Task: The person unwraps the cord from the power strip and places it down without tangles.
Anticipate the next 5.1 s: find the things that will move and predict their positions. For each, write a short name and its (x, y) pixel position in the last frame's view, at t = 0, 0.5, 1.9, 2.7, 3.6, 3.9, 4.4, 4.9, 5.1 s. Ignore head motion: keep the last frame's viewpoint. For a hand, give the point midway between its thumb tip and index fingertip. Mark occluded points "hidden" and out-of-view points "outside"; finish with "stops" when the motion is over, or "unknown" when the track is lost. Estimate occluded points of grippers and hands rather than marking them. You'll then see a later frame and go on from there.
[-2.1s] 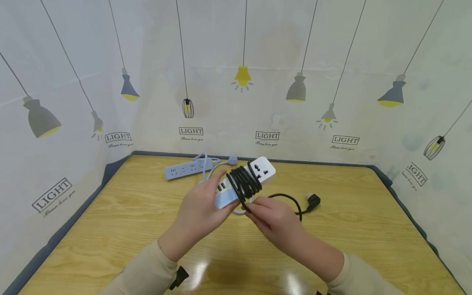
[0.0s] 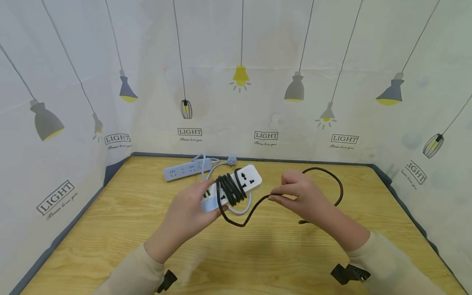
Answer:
white power strip with black cord: (232, 188) (232, 199) (249, 222) (227, 199) (203, 196) (203, 196) (201, 197) (215, 195) (221, 195)
left hand: (222, 193) (224, 203) (237, 220) (216, 202) (197, 200) (196, 200) (195, 201) (207, 198) (214, 197)
right hand: (269, 196) (285, 175) (293, 154) (315, 164) (324, 194) (319, 208) (309, 219) (301, 206) (299, 200)

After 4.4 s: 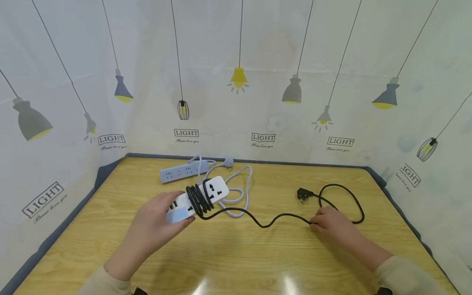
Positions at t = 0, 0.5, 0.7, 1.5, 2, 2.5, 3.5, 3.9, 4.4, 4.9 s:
white power strip with black cord: (198, 199) (213, 197) (219, 197) (234, 185) (231, 177) (226, 173) (240, 197) (237, 196) (230, 185) (227, 187)
left hand: (192, 203) (205, 200) (212, 199) (225, 192) (223, 184) (220, 180) (231, 200) (228, 199) (223, 190) (218, 193)
right hand: (307, 222) (299, 208) (297, 202) (256, 199) (233, 197) (231, 192) (263, 177) (265, 181) (265, 197) (270, 200)

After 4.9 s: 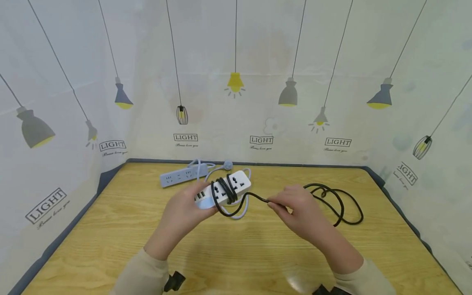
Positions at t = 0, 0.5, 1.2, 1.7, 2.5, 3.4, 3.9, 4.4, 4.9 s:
white power strip with black cord: (224, 189) (229, 200) (237, 211) (238, 206) (221, 196) (216, 194) (222, 196) (227, 195) (236, 192)
left hand: (216, 195) (222, 202) (229, 212) (228, 208) (215, 199) (210, 198) (215, 199) (220, 199) (228, 196)
right hand: (266, 201) (274, 186) (277, 178) (279, 186) (292, 212) (318, 212) (312, 210) (292, 208) (264, 219)

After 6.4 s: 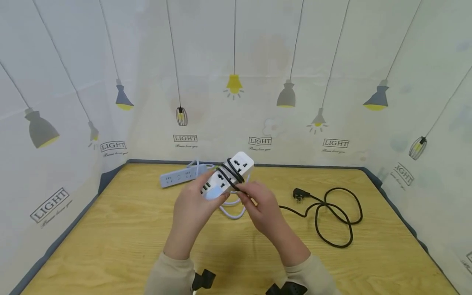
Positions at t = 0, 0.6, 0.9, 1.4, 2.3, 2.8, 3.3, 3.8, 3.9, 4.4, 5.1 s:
white power strip with black cord: (228, 175) (240, 197) (241, 202) (239, 186) (225, 180) (233, 189) (237, 195) (237, 195) (236, 194) (238, 198) (238, 199)
left hand: (223, 182) (233, 201) (233, 204) (230, 190) (218, 184) (226, 191) (230, 197) (230, 196) (230, 196) (230, 200) (228, 200)
right hand: (237, 189) (257, 172) (263, 165) (262, 173) (265, 184) (266, 176) (265, 176) (254, 186) (254, 189) (261, 185) (270, 187)

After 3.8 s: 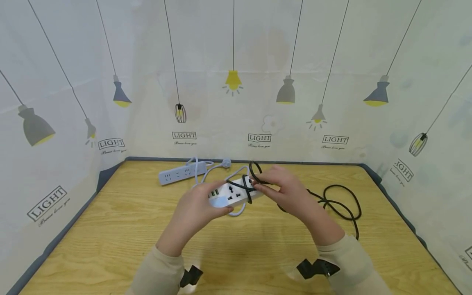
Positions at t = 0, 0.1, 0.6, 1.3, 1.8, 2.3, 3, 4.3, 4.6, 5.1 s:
white power strip with black cord: (237, 193) (235, 192) (238, 195) (238, 197) (230, 185) (220, 184) (219, 195) (228, 213) (233, 212) (257, 213)
left hand: (230, 193) (229, 193) (230, 197) (228, 198) (222, 189) (214, 186) (213, 197) (219, 211) (225, 209) (247, 210)
right hand: (254, 183) (254, 187) (261, 182) (270, 184) (273, 195) (278, 206) (289, 203) (329, 192) (328, 194) (318, 193)

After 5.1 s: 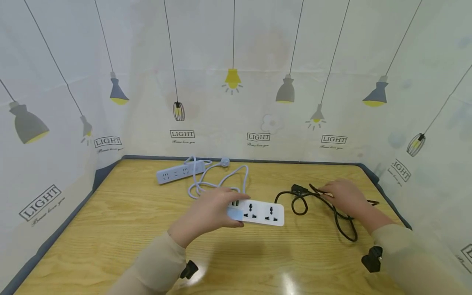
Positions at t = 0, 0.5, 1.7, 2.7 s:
white power strip with black cord: (256, 212) (271, 217) (279, 227) (276, 228)
left hand: (246, 210) (260, 214) (266, 222) (260, 226)
right hand: (317, 193) (316, 191) (295, 225) (290, 223)

